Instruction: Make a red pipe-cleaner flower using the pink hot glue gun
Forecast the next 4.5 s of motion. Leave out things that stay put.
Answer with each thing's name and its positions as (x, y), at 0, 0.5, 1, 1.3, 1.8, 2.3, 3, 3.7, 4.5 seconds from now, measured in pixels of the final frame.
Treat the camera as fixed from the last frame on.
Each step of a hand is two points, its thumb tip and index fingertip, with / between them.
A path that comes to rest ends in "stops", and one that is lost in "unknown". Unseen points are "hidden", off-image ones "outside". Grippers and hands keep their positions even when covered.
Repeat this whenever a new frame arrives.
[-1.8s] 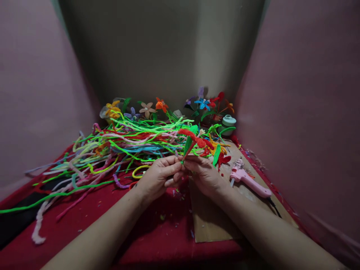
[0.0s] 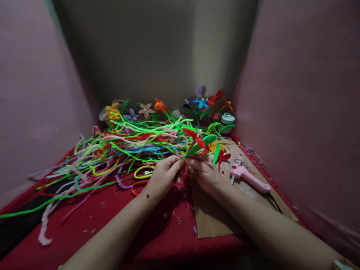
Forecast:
red pipe-cleaner flower with green leaf: (193, 146) (193, 146) (182, 151) (180, 152) (180, 152) (179, 155) (177, 158) (191, 147) (199, 150)
left hand: (186, 162)/(185, 169) (183, 163)/(184, 168) (182, 160)/(178, 153) (185, 163)/(182, 155) (183, 165)/(183, 158) (177, 163)/(180, 164) (170, 168)/(182, 163) (177, 158)/(177, 154) (182, 165)/(183, 164)
right hand: (187, 161)/(184, 157) (185, 161)/(182, 159) (179, 168)/(174, 166) (175, 173)/(170, 167) (176, 172)/(172, 171) (175, 173)/(178, 174) (174, 176)/(172, 174) (185, 162)/(186, 162) (187, 159)/(188, 161)

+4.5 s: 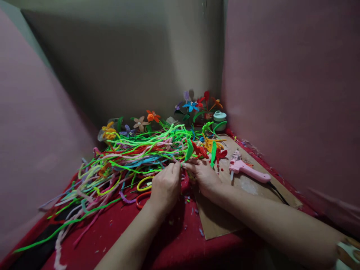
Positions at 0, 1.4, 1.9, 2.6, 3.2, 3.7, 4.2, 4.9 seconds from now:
red pipe-cleaner flower with green leaf: (193, 153) (183, 148) (184, 149) (184, 149) (189, 149) (187, 149) stops

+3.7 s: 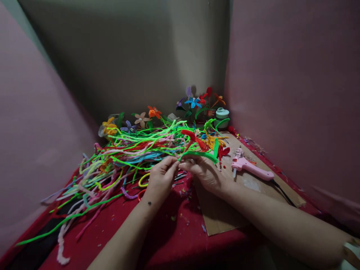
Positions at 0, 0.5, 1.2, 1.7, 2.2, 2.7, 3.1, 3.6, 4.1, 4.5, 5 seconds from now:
red pipe-cleaner flower with green leaf: (190, 146) (190, 147) (189, 147) (187, 145) (190, 145) (187, 143) (189, 142) (189, 144) (186, 150) (181, 153) (180, 153)
left hand: (181, 164)/(181, 170) (181, 163)/(181, 170) (180, 168)/(183, 170) (185, 166)/(184, 174) (184, 165)/(185, 169) (182, 163)/(180, 169) (185, 167)/(186, 169) (184, 165)/(184, 172) (185, 164)/(181, 161) (181, 165)/(179, 168) (176, 164)/(180, 163)
right hand: (181, 164)/(181, 163) (183, 163)/(180, 164) (183, 162)/(186, 162) (184, 162)/(186, 164) (184, 162)/(187, 159) (182, 164)/(180, 159) (184, 162)/(185, 160) (184, 164)/(180, 166) (180, 168)/(183, 172) (175, 176)/(178, 177) (177, 173)/(181, 177)

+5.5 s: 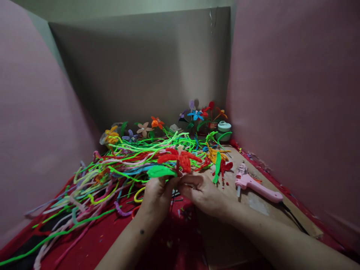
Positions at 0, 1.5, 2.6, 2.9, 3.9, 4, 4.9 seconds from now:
red pipe-cleaner flower with green leaf: (178, 165) (176, 162) (173, 167) (176, 163) (168, 168) (168, 169) (176, 164)
left hand: (177, 178)/(182, 181) (182, 180)/(185, 180) (180, 189)/(185, 182) (181, 186)/(182, 177) (179, 189)/(181, 178) unknown
right hand: (181, 190)/(177, 198) (176, 186)/(177, 193) (178, 198)/(172, 205) (177, 190)/(178, 197) (177, 203)/(178, 211) (179, 204)/(179, 216) (176, 194)/(170, 206)

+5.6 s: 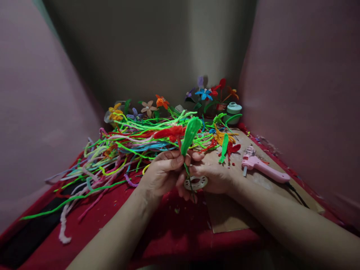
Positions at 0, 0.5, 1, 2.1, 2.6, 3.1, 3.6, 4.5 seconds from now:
red pipe-cleaner flower with green leaf: (181, 140) (178, 138) (172, 139) (171, 149) stops
scissors with red and yellow handles: (145, 168) (145, 168) (145, 168) (145, 168) (158, 180) (149, 205) (179, 242) (186, 223)
small white spool of thread: (196, 182) (196, 179) (196, 177) hidden hidden (203, 170) (200, 173) (198, 176)
left hand: (185, 159)/(189, 165) (193, 155)/(192, 157) (182, 150)/(181, 159) unknown
right hand: (191, 171)/(178, 176) (185, 164)/(185, 176) (187, 166)/(182, 182) (192, 165)/(194, 171) (193, 164)/(193, 169) (191, 165)/(194, 167) (188, 162)/(190, 170) (185, 167)/(189, 175)

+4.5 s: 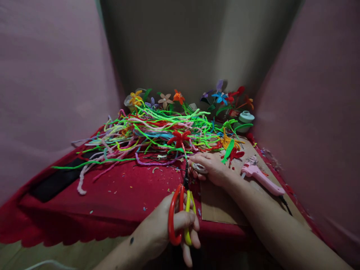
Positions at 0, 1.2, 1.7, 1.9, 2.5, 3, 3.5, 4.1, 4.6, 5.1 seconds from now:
red pipe-cleaner flower with green leaf: (181, 141) (182, 143) (181, 143) (186, 140) (193, 140) (197, 144) (200, 140) (198, 139) (203, 144) (205, 144)
scissors with red and yellow handles: (184, 198) (181, 197) (180, 204) (169, 191) (151, 174) stops
small white spool of thread: (199, 168) (204, 165) (204, 161) (205, 160) (203, 163) (203, 164) hidden hidden hidden hidden
left hand: (195, 219)/(198, 224) (190, 217)/(188, 206) (182, 227)/(179, 222) (161, 200)/(159, 199) (187, 159)/(193, 168) (190, 163)/(191, 172) (188, 162)/(186, 165) (193, 146)/(192, 149) (195, 152)/(195, 155) (190, 153)/(192, 155)
right hand: (190, 158)/(191, 166) (197, 159)/(195, 160) (200, 155)/(198, 155) (200, 153)/(199, 154) (195, 156)/(194, 158) (196, 157)/(194, 159) (198, 154)/(196, 156) (198, 152)/(196, 154) (196, 157)/(192, 159) (196, 157)/(191, 157)

